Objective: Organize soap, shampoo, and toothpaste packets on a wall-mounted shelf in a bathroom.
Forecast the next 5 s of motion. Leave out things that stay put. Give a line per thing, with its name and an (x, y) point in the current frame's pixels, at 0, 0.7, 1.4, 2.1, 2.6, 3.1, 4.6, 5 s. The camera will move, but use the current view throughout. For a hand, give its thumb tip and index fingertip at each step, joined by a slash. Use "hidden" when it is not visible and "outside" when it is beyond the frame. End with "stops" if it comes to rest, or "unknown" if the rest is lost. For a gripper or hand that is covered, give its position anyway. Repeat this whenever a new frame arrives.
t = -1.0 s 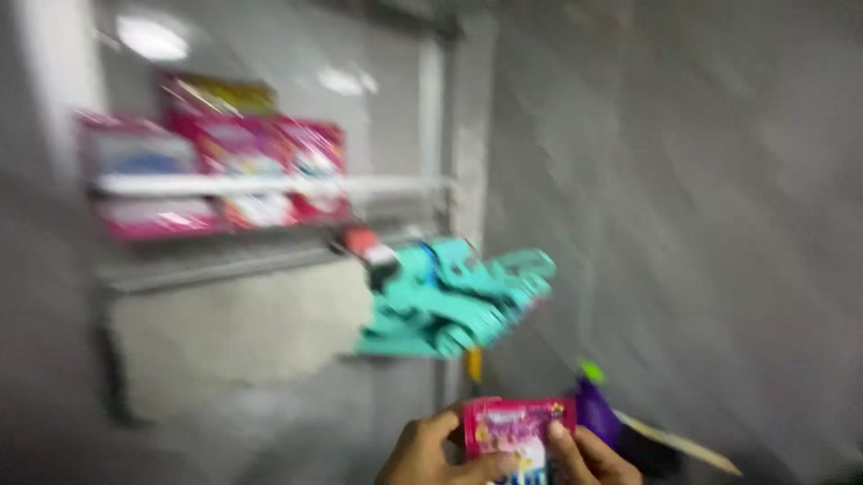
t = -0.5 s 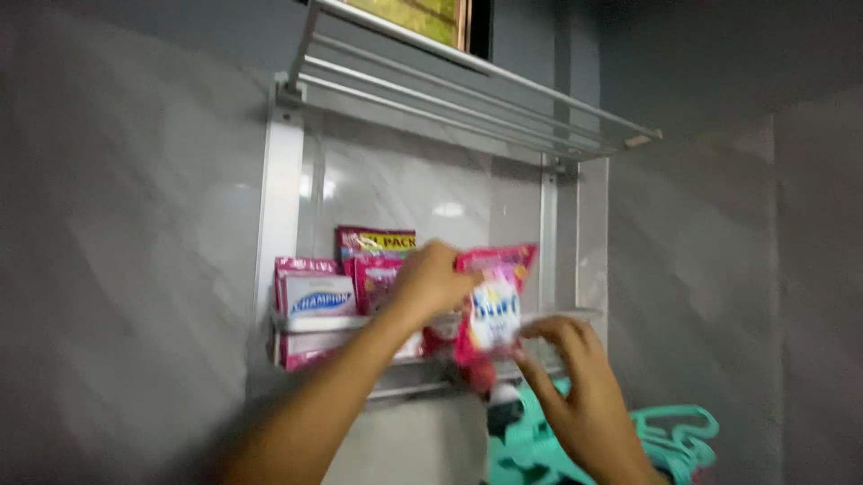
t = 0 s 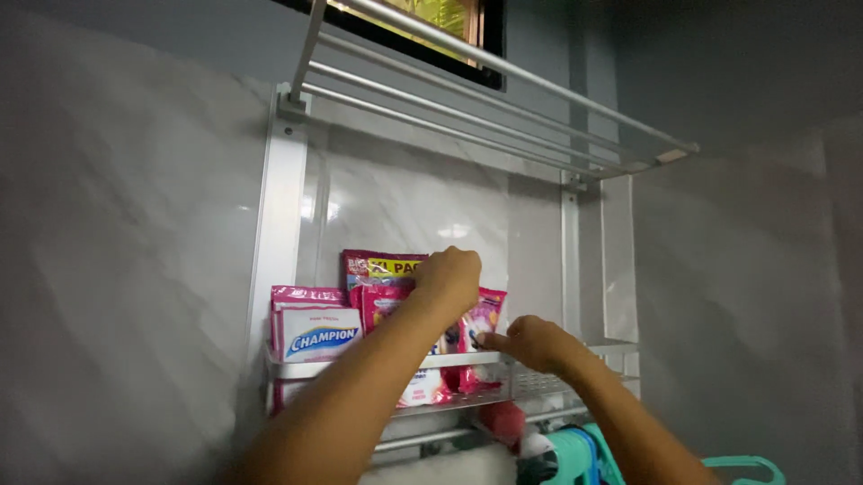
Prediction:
pink Surf detergent packet: (434, 344) (441, 369) hidden hidden hidden hidden hidden hidden
pink Surf detergent packet: hidden hidden hidden hidden hidden outside (439, 358) (453, 372)
left hand: (465, 289)/(466, 282) (491, 281)/(489, 281) outside outside outside outside (467, 299)/(470, 295) (501, 249)/(500, 245)
right hand: (481, 334)/(518, 342) (506, 342)/(543, 342) outside outside unknown

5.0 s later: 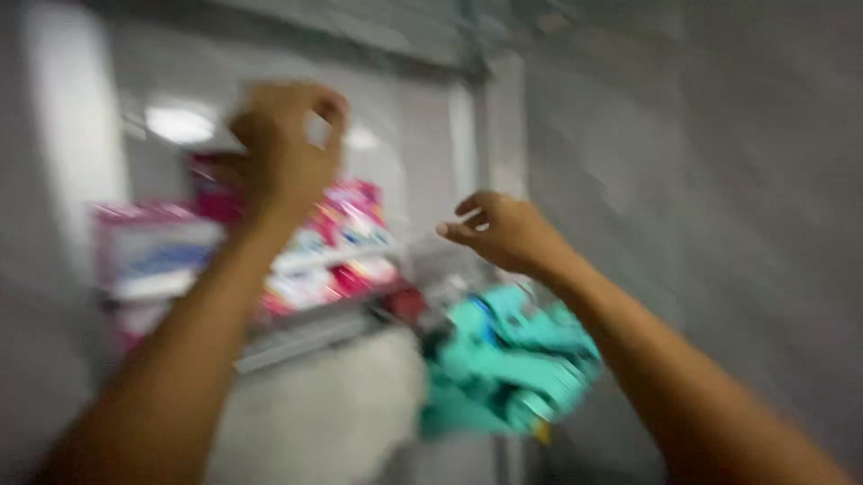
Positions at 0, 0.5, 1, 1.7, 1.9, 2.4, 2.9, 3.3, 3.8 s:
left hand: (337, 120)/(335, 115) outside outside outside outside outside outside outside outside
right hand: (441, 230)/(464, 217) outside outside outside outside outside outside outside unknown

